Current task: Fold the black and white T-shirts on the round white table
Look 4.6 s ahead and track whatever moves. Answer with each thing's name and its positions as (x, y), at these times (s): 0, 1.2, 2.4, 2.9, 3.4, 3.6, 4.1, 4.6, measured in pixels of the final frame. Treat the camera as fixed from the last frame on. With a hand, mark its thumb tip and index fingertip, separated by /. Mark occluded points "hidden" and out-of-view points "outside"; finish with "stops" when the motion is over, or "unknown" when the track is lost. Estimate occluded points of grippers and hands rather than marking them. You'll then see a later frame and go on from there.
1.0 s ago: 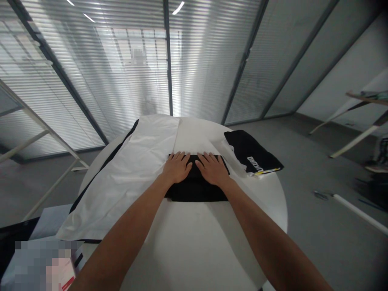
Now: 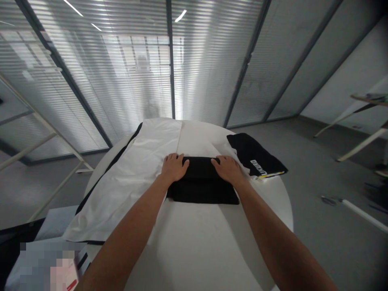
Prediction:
plain black folded T-shirt: (202, 180) (204, 164) (203, 177) (205, 181) (201, 197) (199, 197) (194, 185) (192, 190)
left hand: (188, 161)/(184, 155) (180, 156)/(186, 151) (196, 167)/(193, 160) (195, 171)/(191, 163) (191, 189)/(185, 182) (189, 192)/(181, 188) (180, 183)/(181, 175) (174, 166)/(173, 164)
right hand: (213, 160)/(216, 159) (228, 156)/(223, 151) (200, 168)/(198, 161) (208, 167)/(209, 162) (203, 167)/(209, 169) (202, 165)/(209, 166) (206, 157)/(212, 160) (204, 168)/(202, 172)

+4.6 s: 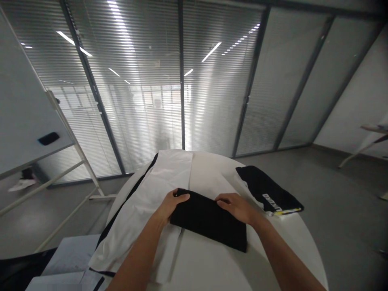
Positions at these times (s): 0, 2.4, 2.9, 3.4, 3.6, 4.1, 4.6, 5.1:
plain black folded T-shirt: (209, 219) (267, 187) stops
white T-shirt: (153, 204) (153, 204) (153, 204) (153, 204) (153, 204) (153, 204) (159, 204) (162, 204)
left hand: (190, 197)/(188, 194) (179, 198)/(177, 196) (179, 199)/(176, 196) (179, 199)/(176, 196) (179, 199)/(176, 196) (153, 205)/(150, 197) (131, 210)/(135, 208) (156, 196)/(161, 194)
right hand: (217, 200)/(215, 205) (266, 177)/(267, 167) (253, 173)/(254, 164) (248, 176)/(248, 170) (235, 188)/(232, 177) (212, 220)/(208, 209) (213, 221)/(207, 209) (216, 217)/(208, 211)

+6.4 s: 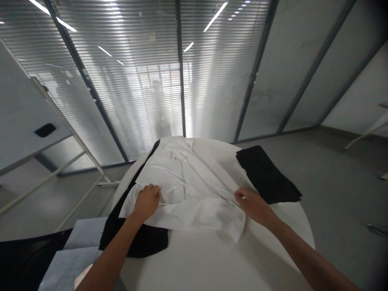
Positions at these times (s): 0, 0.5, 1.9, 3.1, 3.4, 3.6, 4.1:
white T-shirt: (185, 192) (184, 192) (187, 199) (190, 211) (192, 210) (192, 210) (194, 207)
left hand: (159, 193)/(160, 192) (160, 188)/(162, 188) (163, 189)/(164, 191) (161, 198)/(163, 196) (173, 196)/(171, 191) (162, 181)/(162, 183) (126, 184)/(122, 181)
right hand: (237, 195)/(235, 197) (213, 182)/(210, 178) (213, 175)/(212, 175) (218, 196)/(210, 185) (209, 189)/(202, 185) (212, 179)/(211, 178) (247, 169)/(253, 159)

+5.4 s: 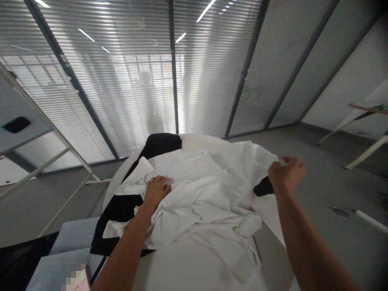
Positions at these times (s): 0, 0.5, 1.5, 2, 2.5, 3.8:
left hand: (167, 187)/(169, 181) (160, 185)/(161, 178) (129, 178)/(126, 177) (112, 169)/(113, 171) unknown
right hand: (278, 164)/(283, 157) (199, 172)/(196, 171) (184, 181)/(184, 172) stops

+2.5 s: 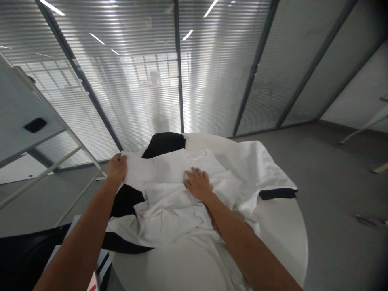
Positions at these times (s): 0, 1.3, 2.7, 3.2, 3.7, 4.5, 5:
right hand: (186, 181)/(186, 172) (186, 180)/(186, 172) (268, 166)/(277, 162) (272, 163)/(275, 156) (256, 157)/(253, 152) (233, 171)/(232, 167) (214, 174)/(215, 171)

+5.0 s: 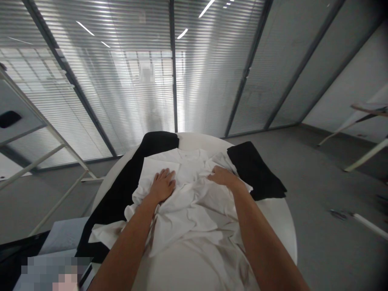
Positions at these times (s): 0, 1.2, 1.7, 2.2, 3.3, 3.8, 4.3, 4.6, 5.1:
right hand: (208, 175)/(209, 172) (211, 169)/(208, 163) (210, 169)/(211, 166) (237, 199)/(224, 186) (221, 161)/(221, 161) (219, 158)/(221, 156) unknown

